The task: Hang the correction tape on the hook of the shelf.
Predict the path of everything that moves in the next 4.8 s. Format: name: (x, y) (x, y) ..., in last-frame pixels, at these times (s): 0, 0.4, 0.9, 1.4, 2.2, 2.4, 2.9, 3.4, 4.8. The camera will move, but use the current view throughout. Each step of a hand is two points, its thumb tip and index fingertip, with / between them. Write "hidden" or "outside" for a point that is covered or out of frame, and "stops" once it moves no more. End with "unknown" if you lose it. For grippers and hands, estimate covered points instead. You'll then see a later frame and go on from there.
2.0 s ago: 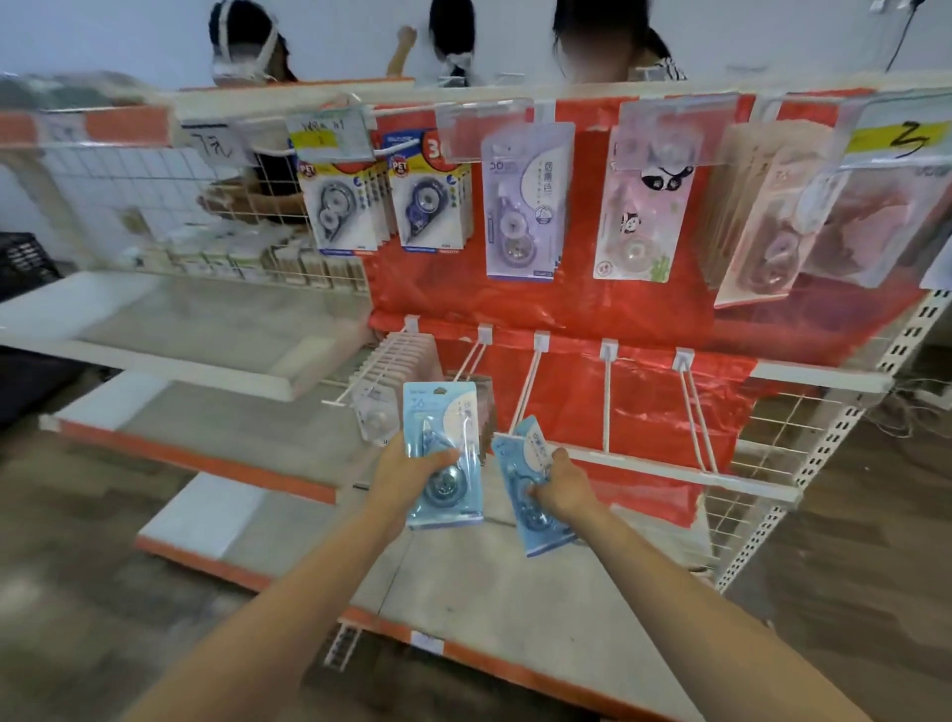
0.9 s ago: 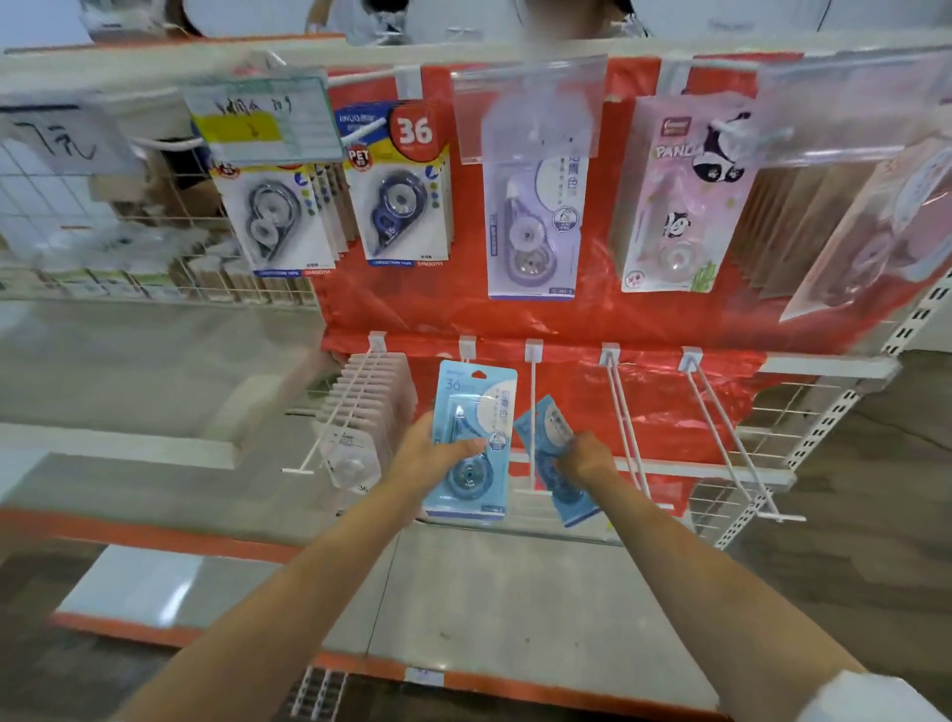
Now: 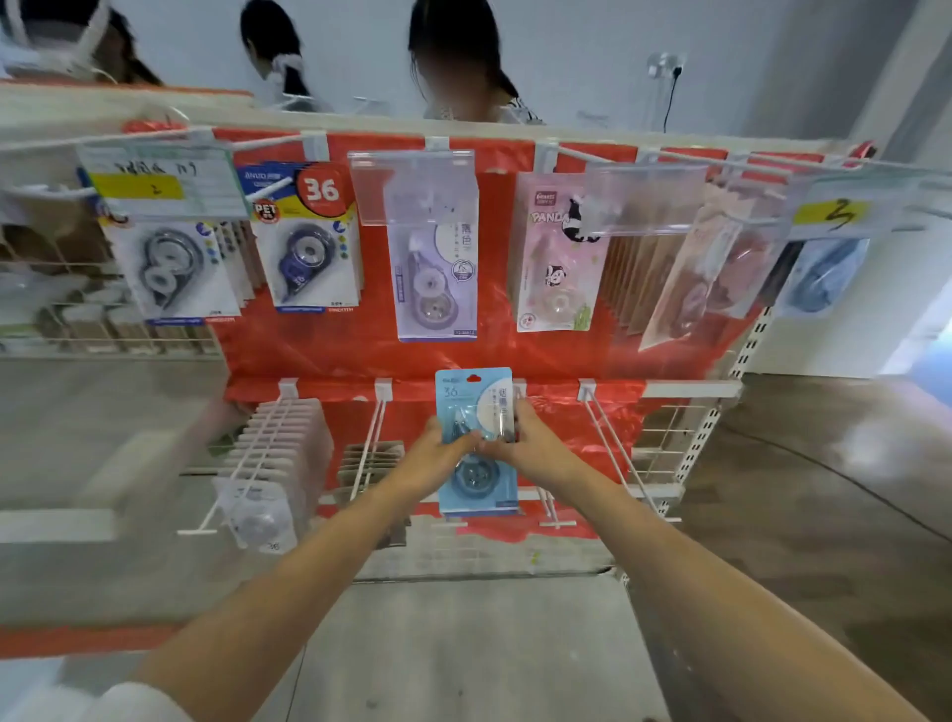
blue correction tape pack: (476, 441) (505, 492) (484, 569) (478, 572) (443, 488) stops
left hand: (480, 427)/(475, 412) (480, 490)/(463, 480) (419, 494)/(416, 477) (408, 489)/(406, 471) (428, 466)/(434, 449) (493, 473)/(496, 452) (713, 586)/(697, 565) outside outside
right hand: (471, 448)/(489, 412) (507, 493)/(523, 460) (486, 573)/(491, 515) (477, 564)/(486, 524) (509, 470)/(501, 446) (553, 471)/(545, 438) (797, 550)/(792, 521) outside outside

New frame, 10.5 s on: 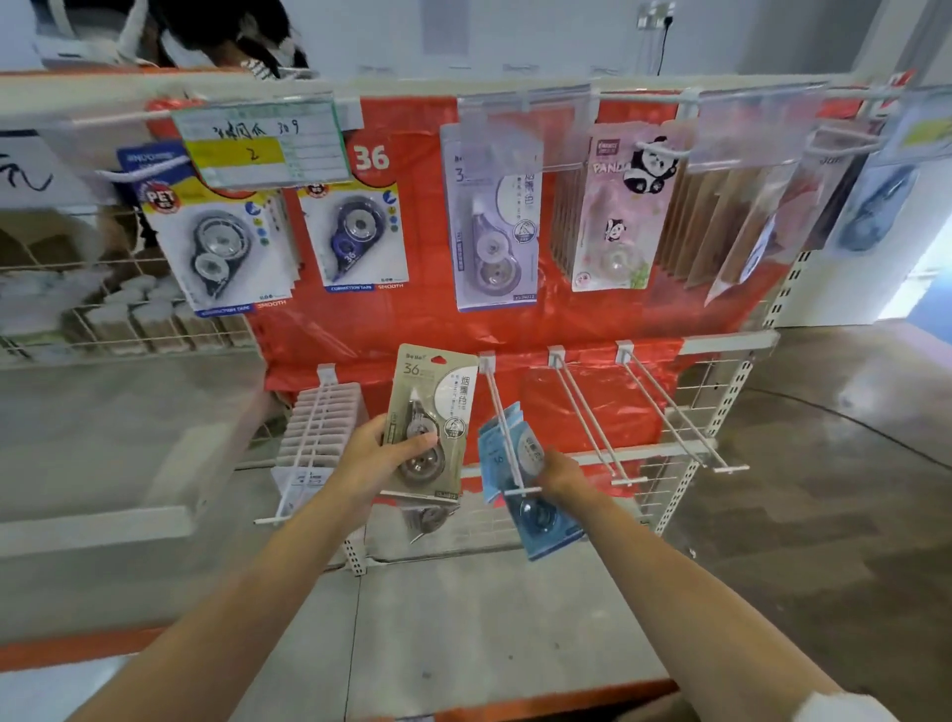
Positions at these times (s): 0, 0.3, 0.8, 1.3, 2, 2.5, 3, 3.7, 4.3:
blue correction tape pack: (528, 482) (536, 457) (507, 456) stops
beige correction tape pack: (428, 424) (410, 428) (449, 432) (481, 455) (481, 531) (467, 542) (457, 484) (436, 472) (436, 472)
left hand: (440, 439)/(431, 422) (421, 440)/(415, 425) (463, 439)/(452, 425) (470, 465)/(462, 470) (383, 481)/(375, 460) (385, 473)/(382, 455) (364, 465)/(365, 447) (540, 458)/(540, 435) (805, 564)/(785, 541)
right hand: (516, 483)/(533, 466) (521, 449)/(534, 429) (549, 418)/(527, 399) (485, 452)/(492, 422) (462, 520)/(471, 484) (448, 530)/(460, 495) (436, 477)/(454, 454) (604, 426)/(586, 391) (868, 537)/(854, 506)

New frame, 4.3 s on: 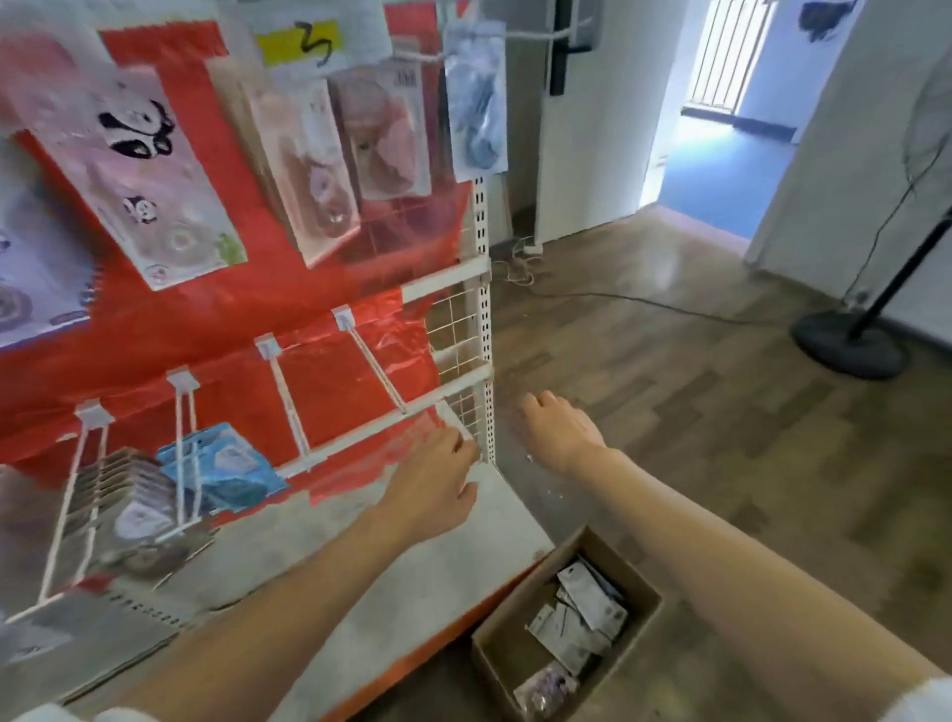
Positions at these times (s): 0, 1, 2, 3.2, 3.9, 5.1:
purple panda correction tape pack: hidden (582, 615) (582, 601) (537, 378) (174, 419) (14, 489)
purple panda correction tape pack: hidden (561, 606) (559, 619) (468, 371) (82, 459) outside
left hand: (474, 481)/(468, 463) (552, 623)/(549, 609) (563, 601)/(556, 598) (472, 364)/(487, 347) (67, 463)/(61, 416) outside
right hand: (532, 430)/(526, 405) (578, 642)/(584, 627) (589, 621)/(596, 607) (527, 339)/(527, 355) (157, 430)/(154, 402) outside

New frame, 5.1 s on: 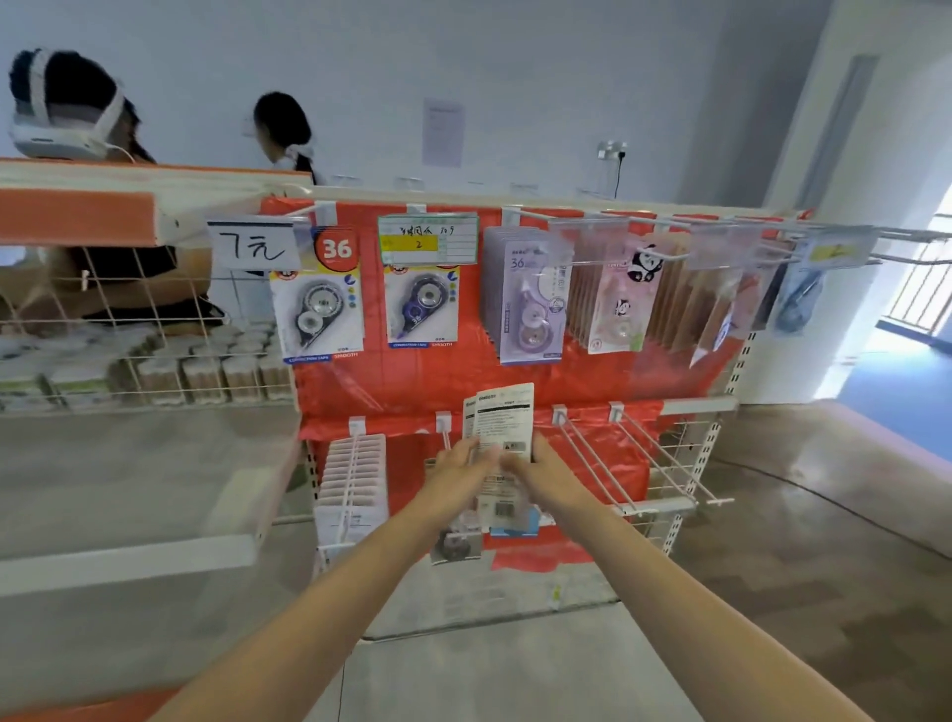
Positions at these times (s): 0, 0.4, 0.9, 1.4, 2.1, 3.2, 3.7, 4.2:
purple panda correction tape pack: (506, 447) (507, 454) (510, 450) (566, 465) (582, 455) (703, 521) (659, 558) (648, 553)
purple panda correction tape pack: (470, 432) (480, 443) (451, 451) (430, 459) (487, 448) (609, 480) (612, 501) (622, 502)
left hand: (499, 439)/(485, 430) (532, 439)/(508, 444) (495, 457)/(475, 454) (452, 458)/(429, 440) (498, 451)/(490, 436) (629, 480)/(569, 470) (612, 512)/(597, 492) (622, 507)/(610, 489)
right hand: (490, 453)/(496, 436) (512, 474)/(502, 464) (495, 460)/(510, 463) (562, 466)/(570, 453) (576, 455)/(589, 440) (706, 529)/(707, 506) (658, 568)/(651, 554) (643, 559)/(639, 548)

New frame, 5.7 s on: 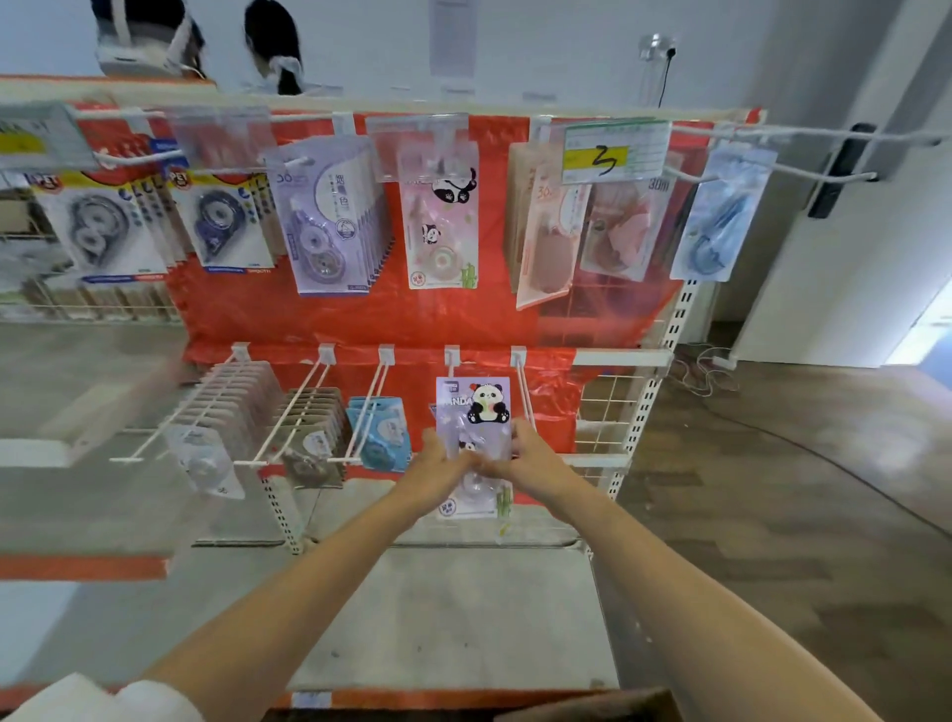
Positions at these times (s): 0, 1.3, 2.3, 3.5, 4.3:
purple panda correction tape pack: (474, 447) (453, 493) (419, 406) hidden hidden
left hand: (482, 449)/(451, 425) (414, 444)/(415, 423) (484, 432)/(493, 419) outside outside
right hand: (466, 467)/(493, 442) (462, 511)/(487, 472) (548, 428)/(547, 398) outside outside

